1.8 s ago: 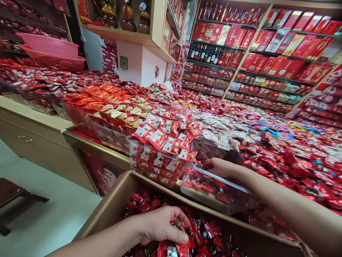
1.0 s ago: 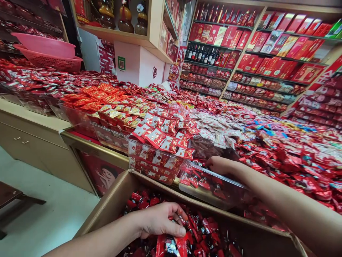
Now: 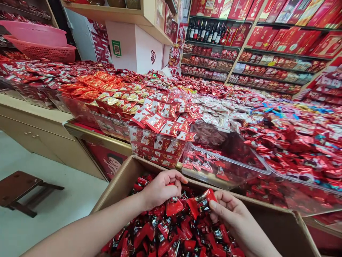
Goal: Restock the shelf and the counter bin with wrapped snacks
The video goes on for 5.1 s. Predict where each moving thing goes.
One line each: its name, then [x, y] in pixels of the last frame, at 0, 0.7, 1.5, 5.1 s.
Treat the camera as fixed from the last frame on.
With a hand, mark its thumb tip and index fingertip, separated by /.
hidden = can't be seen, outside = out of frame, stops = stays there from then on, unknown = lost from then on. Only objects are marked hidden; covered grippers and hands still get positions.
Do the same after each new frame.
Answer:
red and black wrapped snack: [203, 202] [202, 201] [239, 139] hidden
red and black wrapped snack: [174, 206] [180, 212] [180, 219] hidden
left hand: [185, 194]/[189, 187] [193, 194]/[193, 185] [194, 203]/[194, 201] [184, 221]/[189, 218]
right hand: [211, 200]/[212, 204] [215, 204]/[210, 202] [251, 141]/[243, 141] unknown

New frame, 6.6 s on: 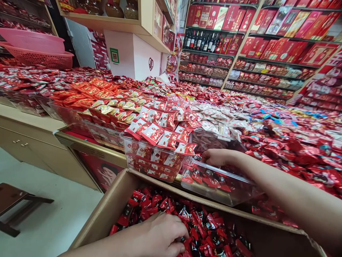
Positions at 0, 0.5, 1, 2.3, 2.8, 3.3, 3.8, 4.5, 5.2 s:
red and black wrapped snack: hidden hidden hidden hidden hidden [178, 208] [186, 222] [191, 216] [185, 231]
left hand: [182, 252]/[188, 246] [182, 251]/[188, 246] [182, 252]/[187, 246] [179, 254]/[186, 248] [179, 250]/[195, 240] [178, 217]/[189, 192] [188, 233]/[195, 195] [191, 229]/[193, 195] [192, 227]/[194, 209]
right hand: [209, 166]/[203, 167] [210, 164]/[202, 165] [208, 172]/[206, 168] [202, 166]/[195, 159] [202, 165]/[197, 158] [209, 148]/[207, 145] [197, 231]/[196, 235] [204, 236]/[203, 235] [194, 239]/[198, 246]

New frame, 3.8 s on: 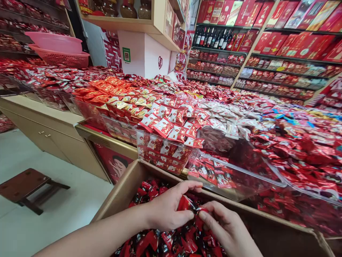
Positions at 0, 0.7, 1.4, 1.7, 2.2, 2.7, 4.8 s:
red and black wrapped snack: [191, 206] [196, 202] [190, 215] [191, 215] [239, 175] hidden hidden
left hand: [193, 216]/[201, 184] [196, 212]/[198, 184] [197, 211]/[199, 197] [198, 209]/[199, 197] [191, 187]/[193, 197] [189, 193]/[191, 200] [165, 234]/[168, 226]
right hand: [201, 215]/[200, 219] [207, 220]/[206, 219] [198, 222]/[201, 228] [199, 222]/[202, 229] [248, 178]/[247, 178] [196, 148]/[201, 151] unknown

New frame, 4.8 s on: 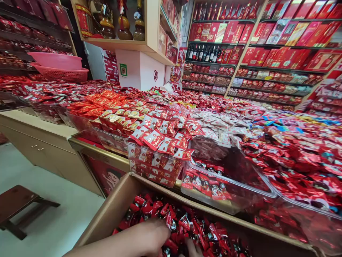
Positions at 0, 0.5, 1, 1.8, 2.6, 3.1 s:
red and black wrapped snack: hidden hidden [186, 230] [184, 237] stops
left hand: outside/[163, 249] [171, 232]/[173, 234] [181, 226]/[186, 222] [183, 230]/[186, 231] [185, 231]/[187, 231] [188, 228]/[189, 226]

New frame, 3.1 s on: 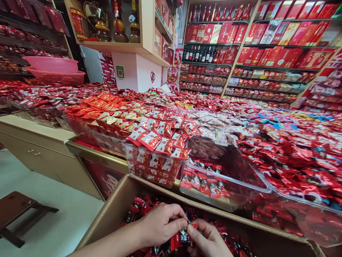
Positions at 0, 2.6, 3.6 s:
red and black wrapped snack: [183, 235] hidden [201, 153]
left hand: [186, 227]/[188, 225] outside/[224, 210] [182, 205]/[187, 208]
right hand: [188, 226]/[186, 234] [231, 206]/[224, 203] [209, 158]/[209, 151]

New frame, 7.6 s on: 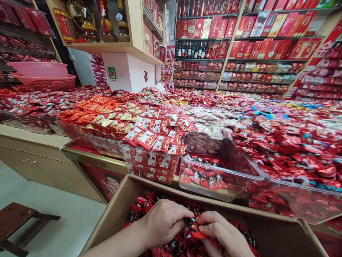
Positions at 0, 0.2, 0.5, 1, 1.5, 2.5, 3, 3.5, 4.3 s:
red and black wrapped snack: [194, 227] [192, 226] [188, 221] [224, 168] hidden hidden hidden hidden hidden
left hand: [183, 221]/[195, 218] [180, 219]/[192, 217] [179, 218]/[190, 217] [178, 201]/[184, 200] [178, 202]/[183, 200] [178, 203]/[183, 201] outside/[182, 243] outside/[181, 229] [196, 228]/[193, 222]

